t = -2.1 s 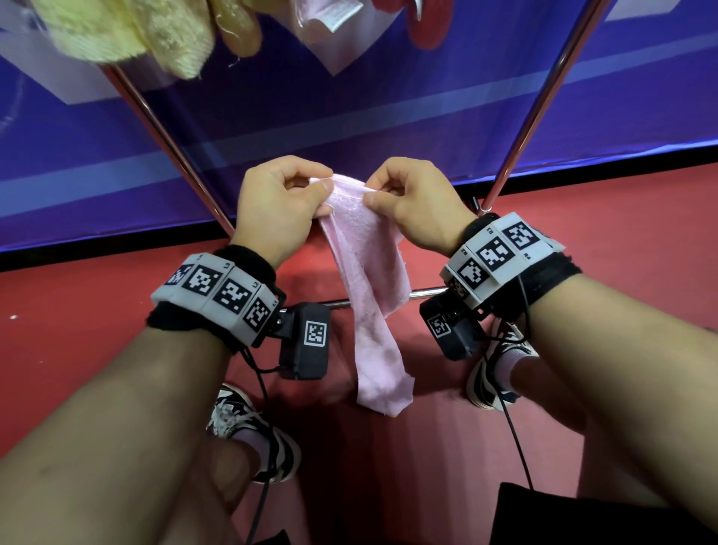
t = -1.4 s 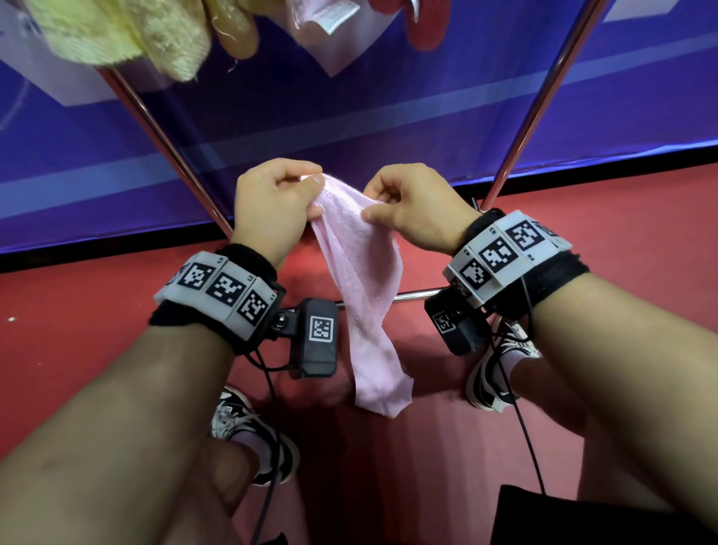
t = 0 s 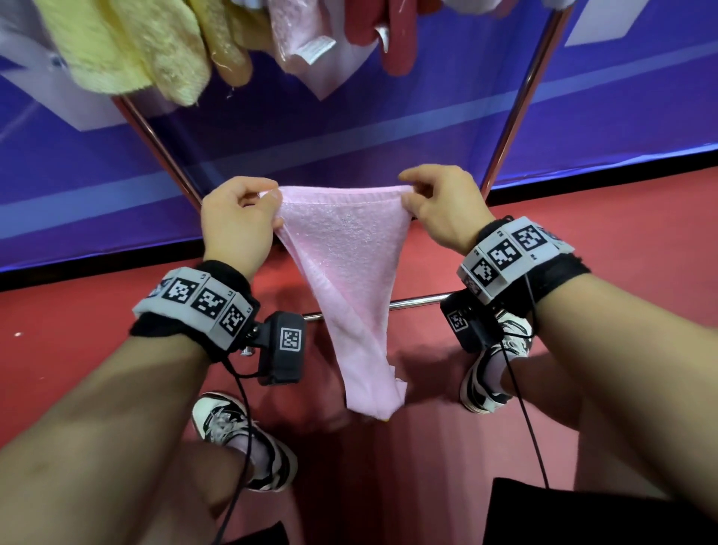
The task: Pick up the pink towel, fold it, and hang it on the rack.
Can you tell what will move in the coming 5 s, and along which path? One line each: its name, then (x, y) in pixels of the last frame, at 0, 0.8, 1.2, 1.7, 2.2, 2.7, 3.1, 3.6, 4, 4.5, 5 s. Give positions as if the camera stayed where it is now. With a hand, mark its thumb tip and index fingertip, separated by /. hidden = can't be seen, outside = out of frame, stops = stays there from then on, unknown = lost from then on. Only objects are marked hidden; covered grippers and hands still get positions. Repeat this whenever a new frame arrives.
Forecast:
pink towel with striped end: (355, 283) (335, 192) hidden (355, 366) (352, 307) (346, 288) (348, 280) (346, 284) (346, 285) (341, 286) (344, 295)

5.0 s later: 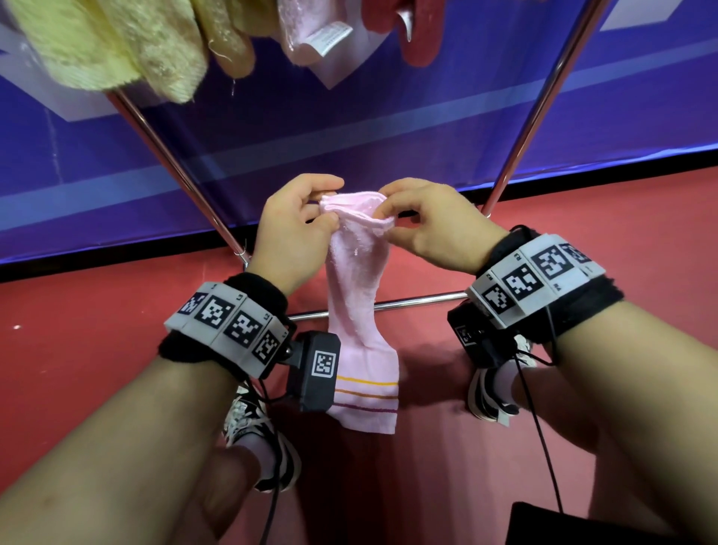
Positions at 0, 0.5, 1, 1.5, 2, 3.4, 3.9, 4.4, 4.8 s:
pink towel with striped end: (355, 309) (363, 305) (363, 306) (377, 320) hidden hidden hidden hidden hidden
left hand: (331, 220)/(345, 183) (330, 217)/(345, 184) (330, 209)/(345, 181) (344, 164)/(352, 125) unknown
right hand: (386, 230)/(373, 228) (396, 203)/(399, 198) (387, 197)/(398, 199) (416, 163)/(423, 161) unknown

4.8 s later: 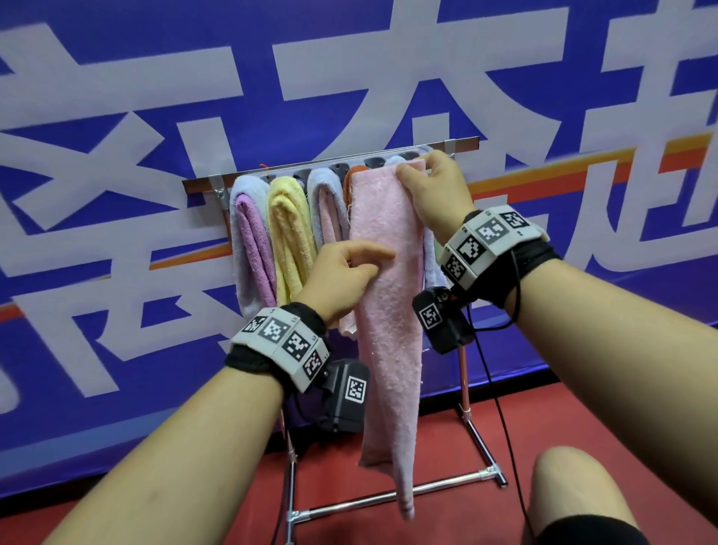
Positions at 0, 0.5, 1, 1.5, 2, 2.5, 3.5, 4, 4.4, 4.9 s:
pink towel with striped end: (390, 320) (374, 357) (377, 355) (384, 349) (369, 371) (374, 347) (366, 341) (369, 359) (376, 355) (373, 346)
left hand: (370, 268)/(394, 245) (342, 246)/(353, 215) (371, 271)/(336, 240) (365, 308)/(381, 294) (349, 291)/(353, 263) (344, 284)/(350, 259) (359, 285)/(360, 261) (349, 288)/(355, 264) (344, 283)/(341, 261) (368, 263)/(361, 268)
right hand: (400, 162)/(406, 171) (377, 256)/(369, 248) (381, 273)/(364, 258) (392, 263)/(379, 241) (384, 292)/(365, 269) (374, 313)/(357, 300) (383, 286)/(369, 262) (378, 293)/(361, 273) (378, 275)/(370, 267) (378, 248)/(368, 272)

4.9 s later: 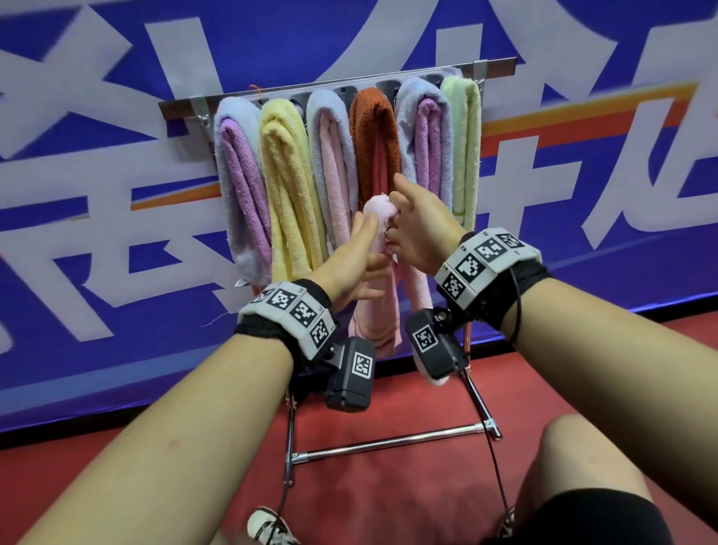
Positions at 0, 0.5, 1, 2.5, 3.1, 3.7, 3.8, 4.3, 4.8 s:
pink towel with striped end: (379, 303) (386, 296) (384, 257) (542, 128) (505, 133) (493, 135) (495, 136) (450, 167) (447, 174)
left hand: (377, 205)/(368, 214) (343, 195)/(391, 220) (336, 151)/(366, 163) (524, 69)/(499, 63) (490, 36)/(466, 48) (480, 32)/(490, 63) (479, 34)/(493, 64) (467, 84)/(441, 94) (472, 103)/(445, 105)
right hand: (391, 187)/(376, 219) (367, 176)/(362, 211) (390, 169)/(364, 186) (541, 32)/(515, 53) (500, 25)/(479, 45) (494, 49)/(466, 64) (494, 52)/(468, 67) (465, 107)/(463, 98) (472, 97)/(462, 104)

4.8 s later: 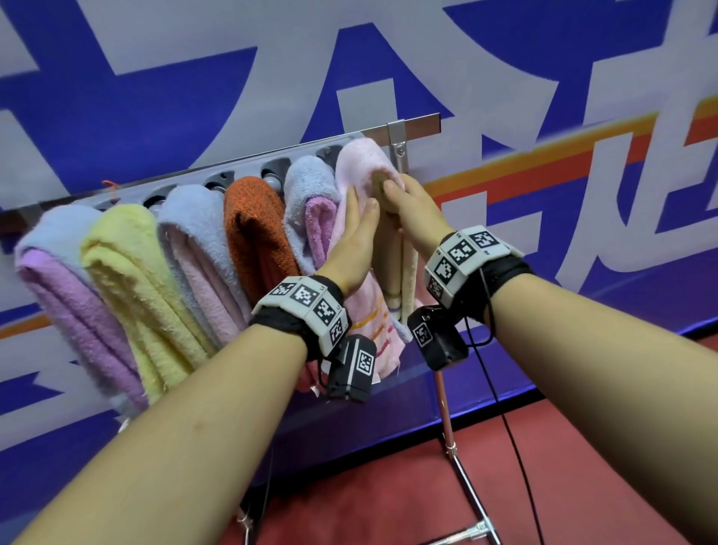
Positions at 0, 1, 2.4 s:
pink towel with striped end: (365, 275) (361, 243) (376, 247)
left hand: (375, 191)/(353, 185) (378, 272)/(348, 252) (395, 283)/(402, 306)
right hand: (377, 181)/(373, 184) (385, 233)/(389, 219) (422, 264)/(407, 280)

